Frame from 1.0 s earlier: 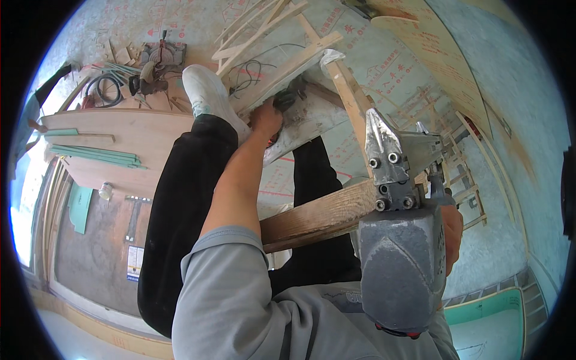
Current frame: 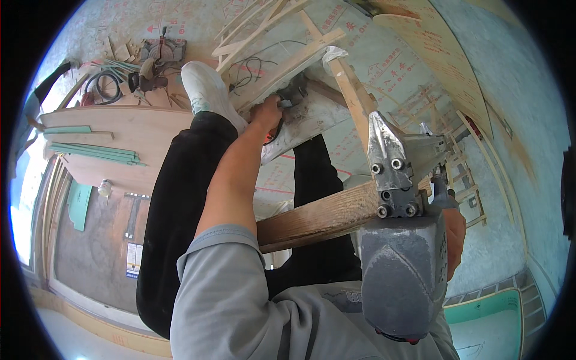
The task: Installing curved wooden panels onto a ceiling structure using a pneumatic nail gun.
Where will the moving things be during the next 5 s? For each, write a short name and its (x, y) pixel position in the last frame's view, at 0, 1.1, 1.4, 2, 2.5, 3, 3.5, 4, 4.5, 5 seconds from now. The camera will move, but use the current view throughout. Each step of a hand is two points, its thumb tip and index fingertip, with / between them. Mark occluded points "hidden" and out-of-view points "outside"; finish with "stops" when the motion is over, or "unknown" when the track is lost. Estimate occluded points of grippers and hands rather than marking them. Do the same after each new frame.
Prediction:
gray pneumatic nail gun: (404, 238) (403, 239) (405, 240) (404, 242) (404, 241) (406, 241) (399, 240) (405, 242) (399, 242) (415, 183)
silver strip of nails: hidden hidden hidden hidden hidden hidden (296, 97) (293, 120) (290, 115) (298, 107)
left hand: (280, 110)/(277, 99) (281, 111)/(279, 105) (280, 108)/(278, 99) (273, 105)/(272, 98) (270, 101)/(267, 96) (280, 99)/(277, 95) (290, 102)/(291, 94) (293, 116)/(293, 112) (290, 117)/(290, 110) (301, 110)/(301, 102)
right hand: (409, 234)/(430, 218) (408, 234)/(424, 221) (409, 238)/(424, 222) (408, 241)/(422, 224) (408, 234)/(429, 222) (407, 238)/(429, 224) (406, 239)/(421, 223) (408, 238)/(423, 224) (407, 241)/(423, 224) (414, 214)/(434, 191)

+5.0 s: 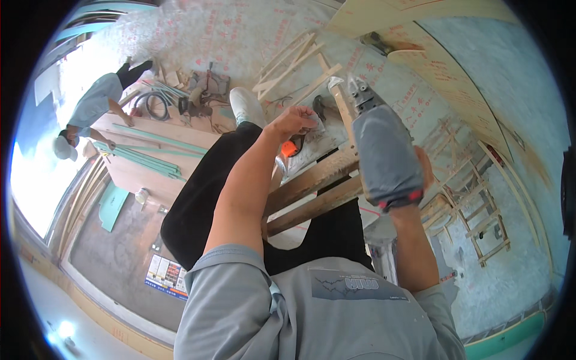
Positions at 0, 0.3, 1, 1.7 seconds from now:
gray pneumatic nail gun: (385, 148) (441, 169) (514, 272) (489, 317)
silver strip of nails: (315, 123) (305, 121) (516, 240) (521, 297)
left hand: (317, 125)/(317, 119) (302, 120)/(304, 114) (512, 238)/(520, 237) (518, 296)/(531, 297)
right hand: (389, 173)/(404, 155) (427, 189)/(430, 178) (501, 280)/(502, 274) (483, 322)/(482, 315)

